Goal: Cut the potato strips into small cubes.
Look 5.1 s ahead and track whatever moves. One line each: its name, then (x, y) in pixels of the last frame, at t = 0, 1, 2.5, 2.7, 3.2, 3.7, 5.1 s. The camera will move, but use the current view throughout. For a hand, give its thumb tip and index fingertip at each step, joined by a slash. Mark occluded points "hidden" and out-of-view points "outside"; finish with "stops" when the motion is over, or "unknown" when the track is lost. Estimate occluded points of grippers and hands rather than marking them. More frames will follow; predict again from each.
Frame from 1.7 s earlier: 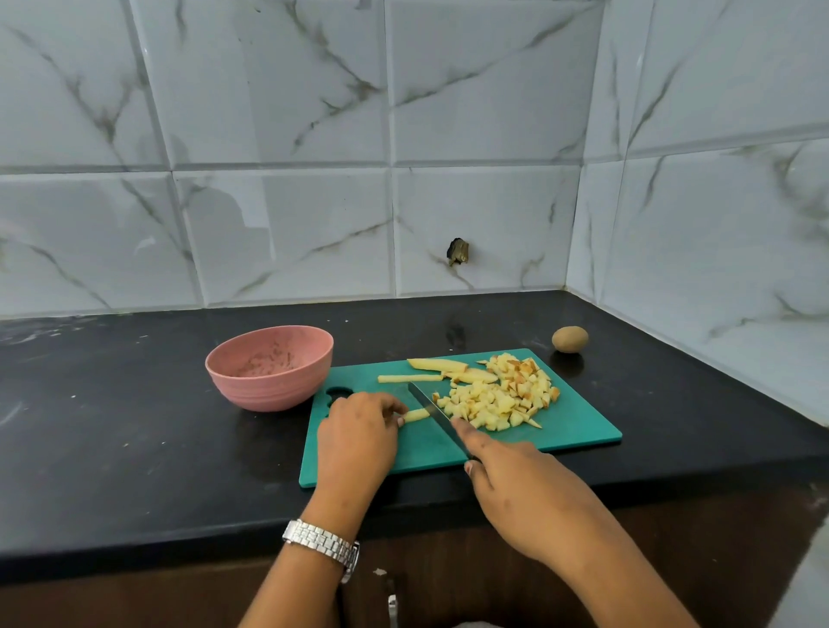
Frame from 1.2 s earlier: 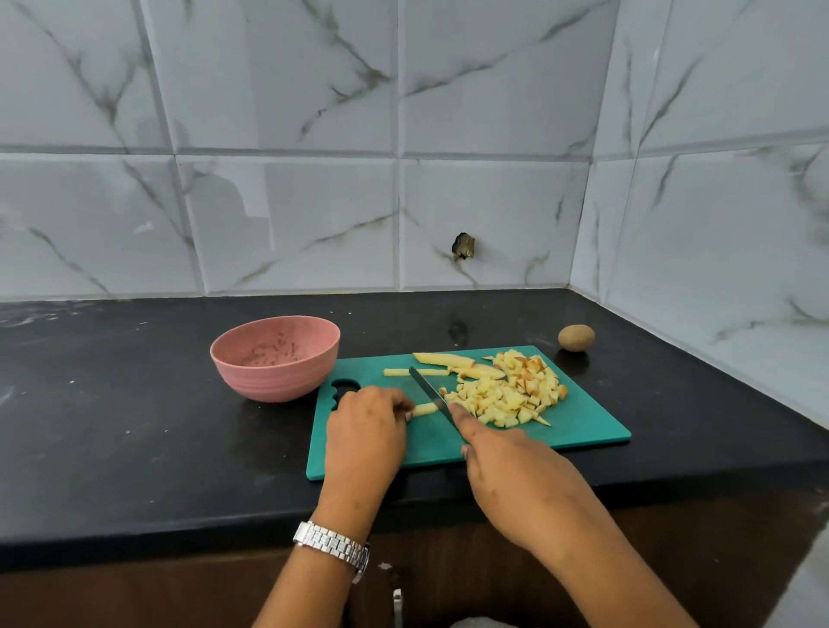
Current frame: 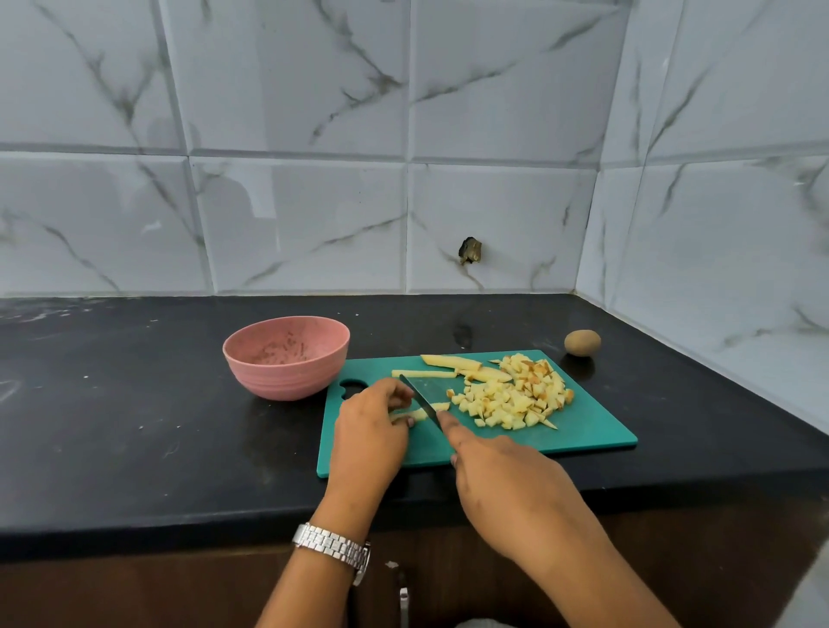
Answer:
black-handled kitchen knife: (433, 414) (425, 419) (442, 418) (469, 405) (449, 420) (482, 401) (457, 407)
thin potato strip: (424, 374) (424, 374) (424, 374) (424, 374) (424, 374) (435, 375) (431, 419)
left hand: (409, 414)/(414, 392) (398, 415)/(397, 396) (408, 421)/(398, 405) (415, 416)/(404, 402) (383, 382)/(392, 372) (418, 375)/(425, 372) (423, 407)/(430, 405)
right hand: (461, 458)/(438, 390) (453, 466)/(428, 396) (463, 457)/(447, 389) (483, 436)/(473, 377) (459, 446)/(446, 392) (495, 423)/(484, 378) (485, 464)/(464, 391)

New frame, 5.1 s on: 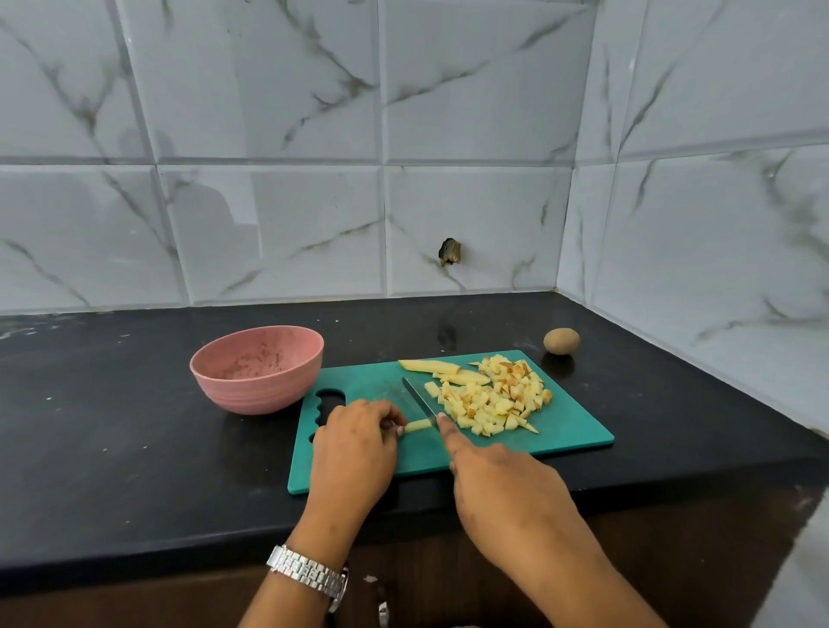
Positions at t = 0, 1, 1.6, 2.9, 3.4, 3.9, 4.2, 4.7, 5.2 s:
black-handled kitchen knife: (431, 414) (411, 429) (400, 426) (390, 425) (386, 426) (410, 408) (401, 432) (464, 405) (461, 404)
thin potato strip: (408, 427) (398, 430) (391, 431) (383, 433) (383, 434) hidden hidden hidden hidden
left hand: (399, 415)/(406, 412) (387, 413)/(401, 404) (376, 417)/(384, 411) (373, 430)/(375, 417) (375, 429)/(377, 416) (379, 430)/(383, 413) (359, 428)/(365, 381) (377, 422)/(369, 382) (412, 353)/(435, 319)
right hand: (461, 472)/(439, 398) (444, 486)/(418, 407) (432, 480)/(405, 405) (420, 472)/(394, 402) (414, 476)/(390, 406) (433, 455)/(416, 384) (419, 470)/(402, 405) (475, 425)/(464, 378) (474, 424)/(463, 382)

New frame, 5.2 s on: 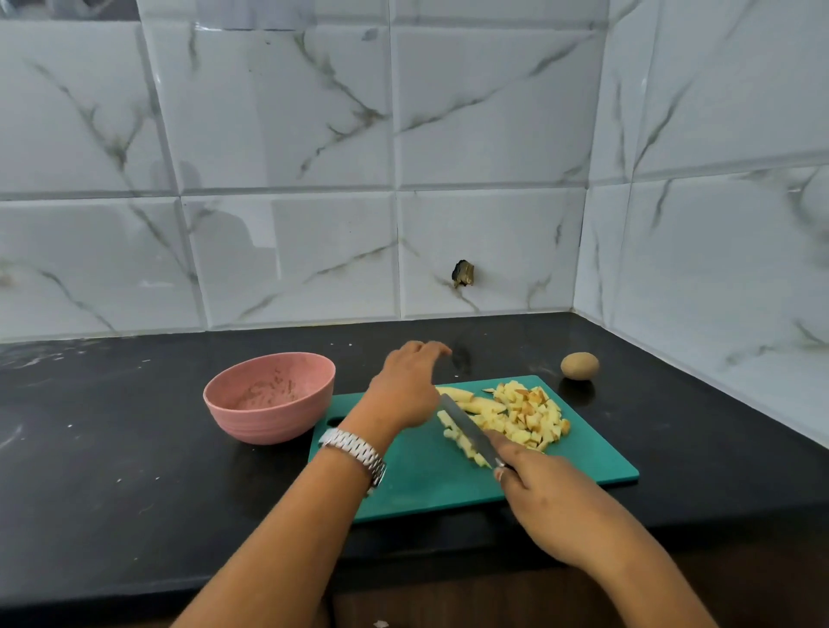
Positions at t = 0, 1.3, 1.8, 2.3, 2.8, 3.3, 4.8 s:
black-handled kitchen knife: (475, 435) (454, 448) (460, 423) (411, 438) (410, 439) (411, 444) (406, 455)
flat potato slice: (453, 394) (402, 435) (400, 441) (400, 440) (401, 442) (403, 445) (393, 449)
left hand: (424, 381)/(448, 345) (391, 417)/(400, 400) (414, 464)/(397, 410) (415, 446)/(400, 419) (413, 448)/(401, 415) (407, 450)/(401, 416) (396, 442)/(396, 422)
right hand: (489, 457)/(477, 412) (465, 471)/(453, 421) (475, 449)/(464, 399) (433, 469)/(414, 412) (436, 470)/(407, 415) (441, 497)/(413, 428) (441, 515)/(413, 439)

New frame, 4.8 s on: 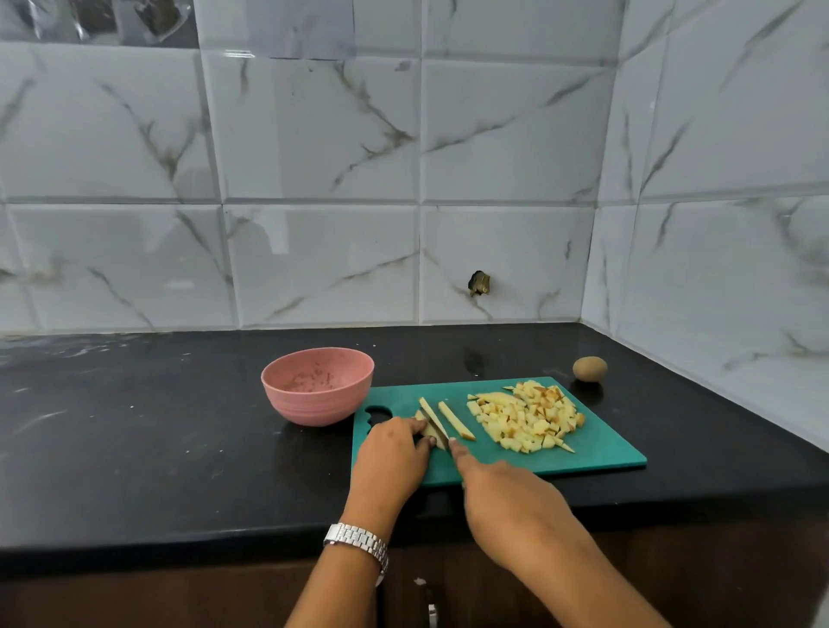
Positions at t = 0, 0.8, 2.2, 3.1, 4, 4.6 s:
black-handled kitchen knife: (443, 435) (437, 433) (455, 440) (437, 437) (536, 395) (535, 398)
flat potato slice: (430, 431) (422, 431) (419, 419) (419, 421) (424, 410) (426, 398)
left hand: (432, 426)/(429, 410) (428, 428)/(428, 420) (431, 426)/(427, 397) (428, 428)/(426, 408) (461, 426)/(451, 407) (398, 398)/(426, 401)
right hand: (475, 486)/(448, 423) (461, 456)/(439, 410) (468, 452)/(454, 418) (463, 478)/(441, 419) (545, 410)/(533, 378) (543, 413)/(532, 378)

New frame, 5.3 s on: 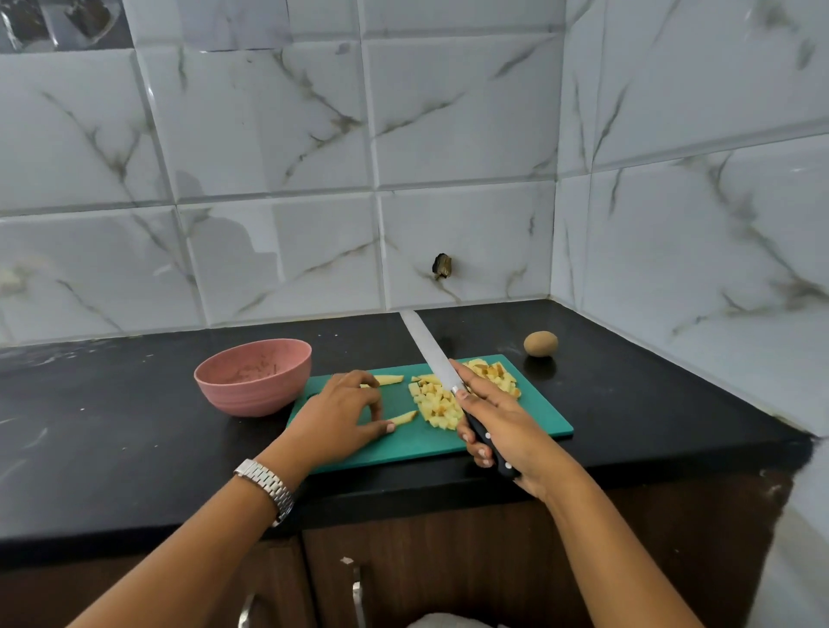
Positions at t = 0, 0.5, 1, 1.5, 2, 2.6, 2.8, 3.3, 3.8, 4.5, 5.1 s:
black-handled kitchen knife: (451, 379) (426, 406) (416, 422) (406, 418) (397, 416) (389, 417) (385, 421) (375, 420) (371, 422) (353, 428) (341, 427)
thin potato strip: (395, 422) (392, 424) (395, 423) (394, 424) (388, 425) (376, 429) (378, 428) (374, 430) (365, 431) (370, 429) (380, 426)
left hand: (396, 423)/(380, 422) (395, 419)/(394, 415) (394, 415)/(394, 413) (394, 415)/(394, 410) (388, 417)/(384, 406) (373, 418)/(365, 403) (370, 417)/(366, 406) (358, 418)/(359, 409) (350, 424)/(346, 407) (342, 424)/(340, 410) (338, 427)/(338, 421)
right hand: (455, 391)/(447, 357) (439, 435)/(432, 384) (433, 448)/(425, 397) (431, 449)/(409, 396) (423, 447)/(401, 393) (414, 447)/(393, 392) (406, 455)/(387, 397) (398, 452)/(378, 396) (396, 453)/(374, 396) (376, 468)/(359, 409) (367, 463)/(349, 406)

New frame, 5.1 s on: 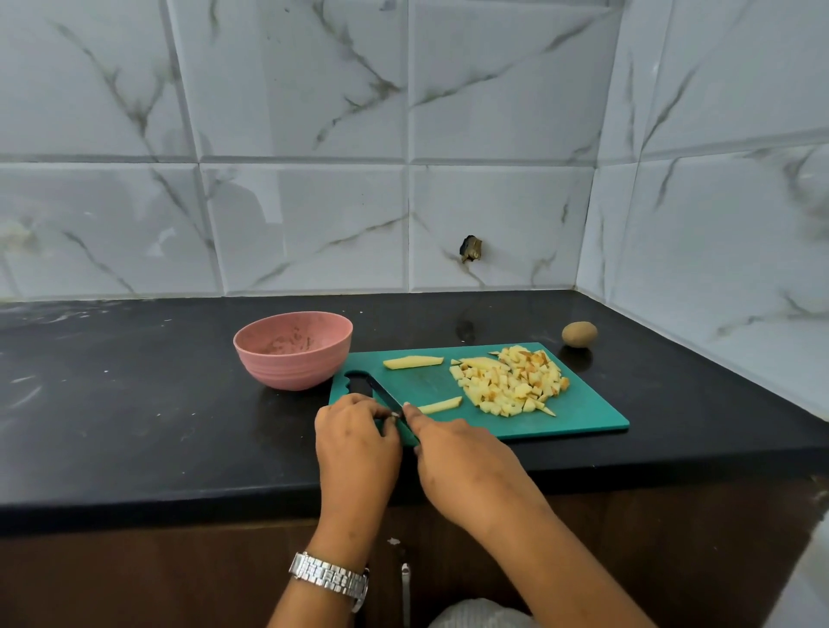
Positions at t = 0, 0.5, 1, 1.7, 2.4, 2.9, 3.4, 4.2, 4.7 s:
black-handled kitchen knife: (396, 407) (468, 378) (470, 415) (479, 363) (477, 364) (470, 391) (466, 397) (454, 395) (444, 395)
thin potato strip: hidden hidden hidden hidden (423, 365) (417, 368) (398, 393) (424, 399) (423, 399)
left hand: (389, 406)/(387, 399) (419, 399)/(416, 392) (391, 360)/(404, 361) (399, 361)/(412, 355) (399, 365)/(406, 362) (396, 361)/(402, 356) (384, 385)/(386, 370) (421, 389)/(424, 381) (419, 388)/(423, 376)
right hand: (425, 445)/(403, 385) (478, 407)/(470, 355) (488, 442)/(473, 389) (488, 375)/(480, 345) (484, 379)/(476, 346) (484, 407)/(472, 371) (478, 413)/(466, 372) (481, 425)/(459, 371) (470, 432)/(449, 371)

